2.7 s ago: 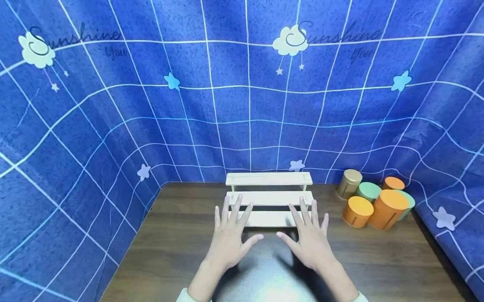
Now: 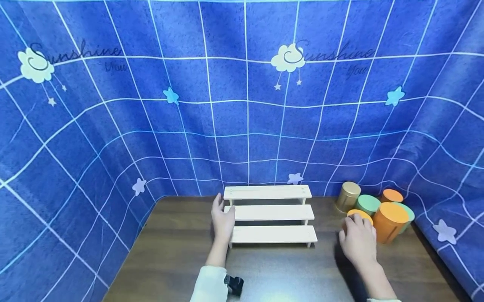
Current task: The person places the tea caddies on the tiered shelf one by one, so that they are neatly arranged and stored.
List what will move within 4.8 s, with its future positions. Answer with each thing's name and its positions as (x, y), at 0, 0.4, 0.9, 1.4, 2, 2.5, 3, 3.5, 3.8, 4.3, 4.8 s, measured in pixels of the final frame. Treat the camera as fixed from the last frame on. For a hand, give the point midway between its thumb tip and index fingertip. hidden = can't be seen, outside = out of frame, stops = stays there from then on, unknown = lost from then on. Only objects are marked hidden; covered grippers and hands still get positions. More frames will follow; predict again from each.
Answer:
short orange tea caddy: (360, 216) (358, 216) (350, 220) (350, 222) (335, 216) (329, 212) (315, 210) (303, 212) (294, 213) (278, 211) (269, 205)
right hand: (338, 227) (340, 225) (344, 220) (345, 218) (333, 206) (330, 201) (313, 202) (300, 205) (291, 207) (274, 207) (264, 203)

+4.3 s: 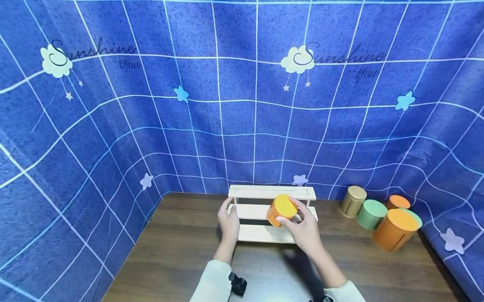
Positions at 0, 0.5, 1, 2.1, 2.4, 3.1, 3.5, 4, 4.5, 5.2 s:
short orange tea caddy: (282, 211) (273, 204) (266, 199) (253, 187) (250, 183) (247, 180) stops
right hand: (278, 208) (268, 202) (260, 198) (251, 183) (247, 182) (247, 182) (245, 184) (245, 184) (246, 184) (250, 185)

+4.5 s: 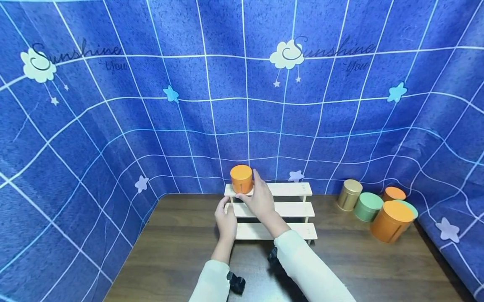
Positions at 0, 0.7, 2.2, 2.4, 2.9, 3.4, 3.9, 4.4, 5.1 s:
large tall orange tea caddy: (392, 221) (392, 221) (392, 221) (392, 221) (392, 221) (392, 221) (379, 219) (378, 220) (366, 215)
right hand: (241, 183) (246, 184) (317, 188) (333, 187) (362, 191) (371, 202) (388, 210) (391, 212) (372, 204)

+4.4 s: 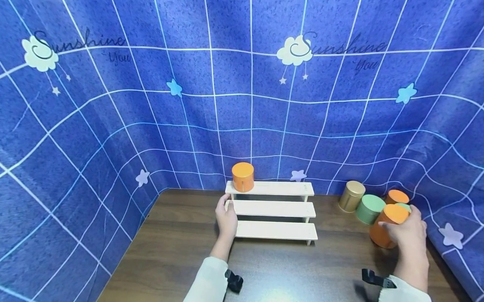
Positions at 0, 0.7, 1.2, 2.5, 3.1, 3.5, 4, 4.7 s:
large tall orange tea caddy: (387, 226) (377, 221) (377, 217) (348, 207) (327, 205) (316, 203) (302, 203) (290, 191)
right hand: (394, 215) (375, 206) (372, 196) (339, 186) (322, 185) (314, 184) (303, 187) (286, 184)

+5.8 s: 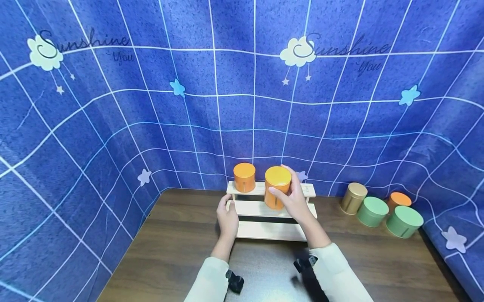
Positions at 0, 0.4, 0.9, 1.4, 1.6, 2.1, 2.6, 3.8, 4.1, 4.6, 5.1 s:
large tall orange tea caddy: (277, 187) (275, 182) (272, 176) (270, 172) stops
right hand: (271, 177) (268, 172) (264, 170) (260, 170) (259, 171) (258, 173) (264, 168) (310, 178) (322, 182) (327, 184) (343, 187)

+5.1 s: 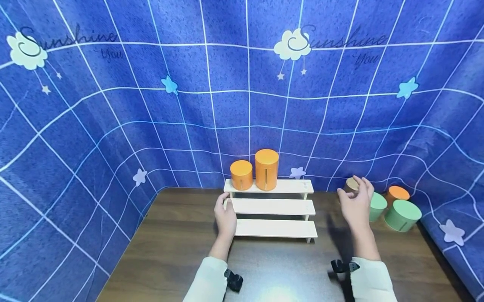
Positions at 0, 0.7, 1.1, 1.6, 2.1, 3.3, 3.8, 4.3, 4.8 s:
gold tea caddy: (351, 187) (351, 192) (349, 196) (348, 197) (341, 196) (336, 193) (334, 192) (327, 188) (316, 184)
right hand: (341, 182) (343, 193) (347, 195) (347, 193) (339, 187) (338, 179) (339, 178) (333, 175) (321, 177)

